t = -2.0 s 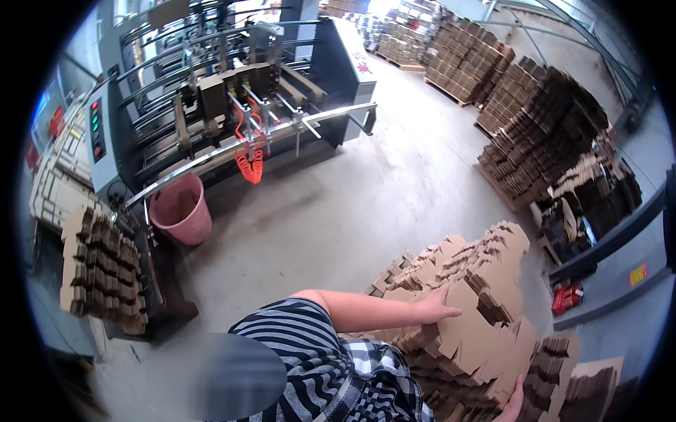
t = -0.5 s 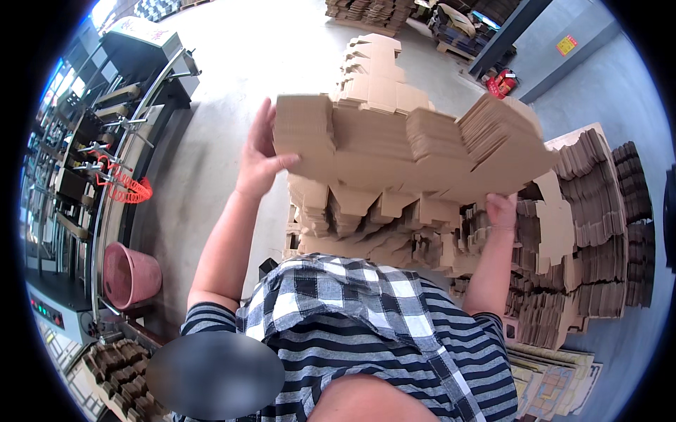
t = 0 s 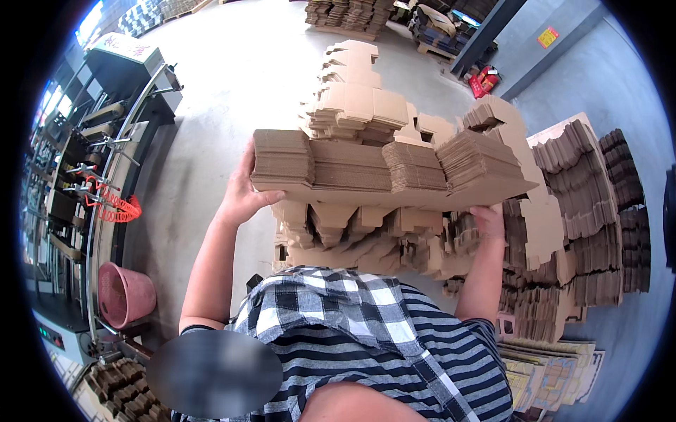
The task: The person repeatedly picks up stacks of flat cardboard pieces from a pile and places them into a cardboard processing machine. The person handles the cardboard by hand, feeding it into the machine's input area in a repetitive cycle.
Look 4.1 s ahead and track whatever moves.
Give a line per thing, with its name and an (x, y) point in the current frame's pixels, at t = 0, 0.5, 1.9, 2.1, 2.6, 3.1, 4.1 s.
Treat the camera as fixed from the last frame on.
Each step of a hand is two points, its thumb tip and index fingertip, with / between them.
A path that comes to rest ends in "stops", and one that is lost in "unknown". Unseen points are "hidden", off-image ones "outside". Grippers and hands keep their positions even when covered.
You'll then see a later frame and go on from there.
stack of die-cut cardboard blanks: (380, 171) (379, 166) (391, 170) (391, 169) (389, 168) (384, 168) (395, 166)
left hand: (286, 196)/(259, 135) (290, 195)/(267, 128) (391, 198)/(378, 130) (391, 196)/(374, 130) (392, 201)/(371, 150) (383, 199)/(365, 148) (394, 197)/(380, 150)
right hand: (471, 209)/(476, 184) (470, 207)/(476, 178) (462, 204)/(466, 183) (460, 203)/(465, 181) (457, 204)/(464, 180) (466, 207)/(479, 184) (443, 183)/(443, 178)

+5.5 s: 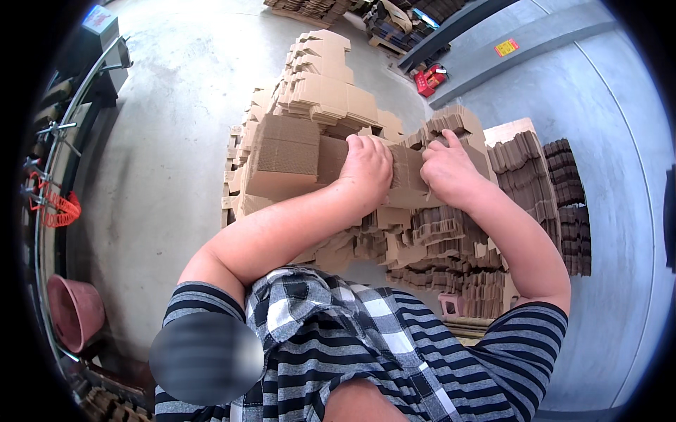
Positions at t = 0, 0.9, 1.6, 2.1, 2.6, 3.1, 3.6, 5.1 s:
right hand: (436, 179)/(435, 181) (440, 188)/(439, 186) (439, 184)/(439, 184) (433, 176)/(432, 174) (454, 195)/(453, 189) (434, 184)/(433, 179) (432, 184)/(430, 178) (436, 160)/(433, 151)

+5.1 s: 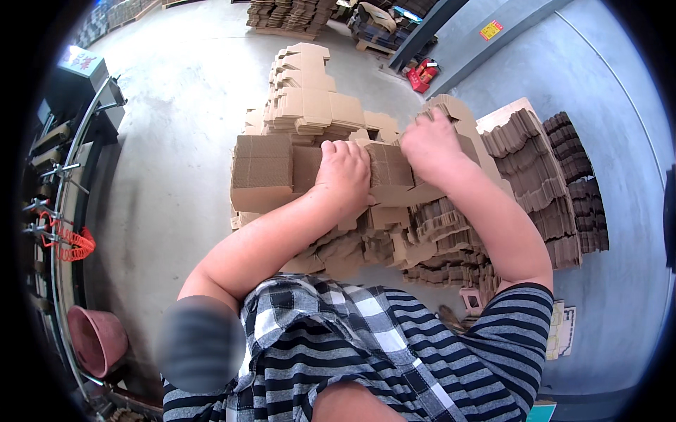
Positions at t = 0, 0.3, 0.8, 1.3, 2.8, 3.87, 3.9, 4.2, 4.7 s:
stack of die-cut cardboard blanks: (364, 171) (358, 170) (351, 169) (123, 70) hidden hidden hidden hidden hidden
left hand: (369, 196)/(351, 153) (366, 196)/(348, 154) (349, 184)/(341, 156) (341, 60)/outside (65, 340)/(57, 337) (72, 342)/(69, 337) (73, 342)/(70, 337) (67, 339)/(69, 336) (77, 344)/(77, 340)
right hand: (417, 154)/(413, 145) (391, 182)/(377, 134) (380, 180)/(369, 144) (316, 62)/outside unknown

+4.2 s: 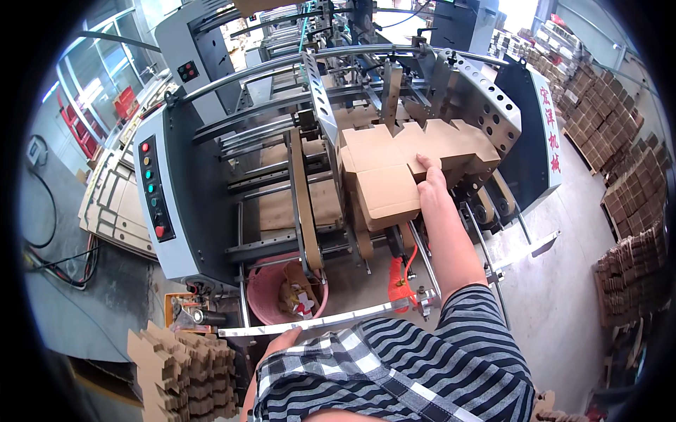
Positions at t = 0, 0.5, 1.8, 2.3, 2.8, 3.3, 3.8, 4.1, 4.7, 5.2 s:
stack of die-cut cardboard blanks: (414, 160) (406, 158) (399, 161) (398, 158) stops
left hand: (299, 338)/(300, 329) (297, 343)/(297, 330) (302, 344)/(301, 333) (304, 344)/(302, 333) (310, 347)/(305, 336) stops
right hand: (417, 152)/(419, 153) (406, 148)/(410, 149) (428, 140)/(430, 146) (455, 146)/(461, 176) (457, 138)/(462, 160) (440, 159)/(436, 167) (415, 175)/(415, 174) (409, 174)/(419, 173) (406, 177)/(416, 175) (417, 179)/(424, 179)

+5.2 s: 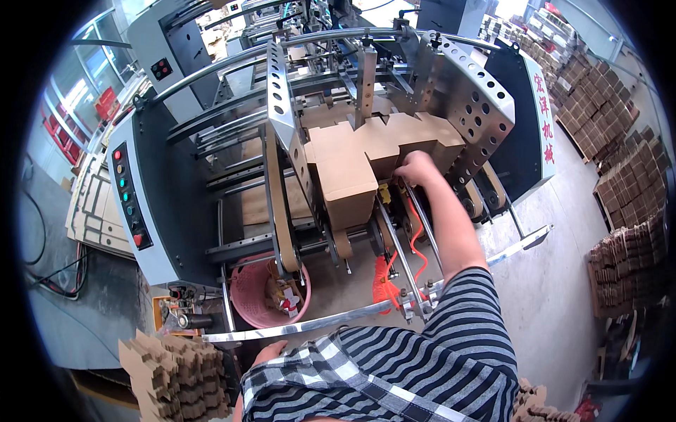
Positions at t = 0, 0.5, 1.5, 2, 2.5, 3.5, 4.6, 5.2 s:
left hand: (289, 354)/(285, 342) (291, 358)/(285, 346) (290, 356)/(286, 344) (292, 354)/(285, 343) (291, 361)/(286, 349) (287, 359)/(282, 347) (293, 348)/(290, 337) (326, 388)/(332, 373)
right hand: (398, 173)/(406, 173) (444, 163)/(446, 163) (438, 182)/(439, 181) (370, 215)/(374, 216) (365, 208)/(371, 209) (394, 170)/(394, 169) (480, 201)/(484, 199) outside

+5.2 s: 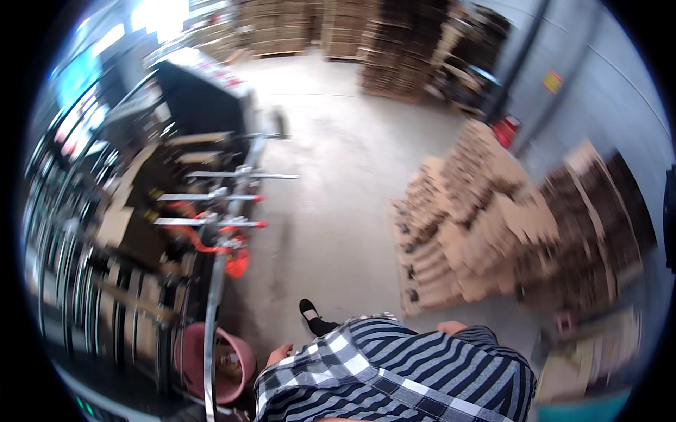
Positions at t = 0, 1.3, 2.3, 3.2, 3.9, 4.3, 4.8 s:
left hand: (297, 354)/(289, 343) (489, 223)/(471, 220) (498, 221)/(481, 221) (530, 227)/(526, 208) unknown
right hand: (434, 341)/(436, 335) (555, 282)/(553, 280) (541, 220)/(533, 225) (536, 195)/(534, 190) (521, 189)/(519, 186) (521, 194)/(519, 194) (519, 185)/(522, 185)

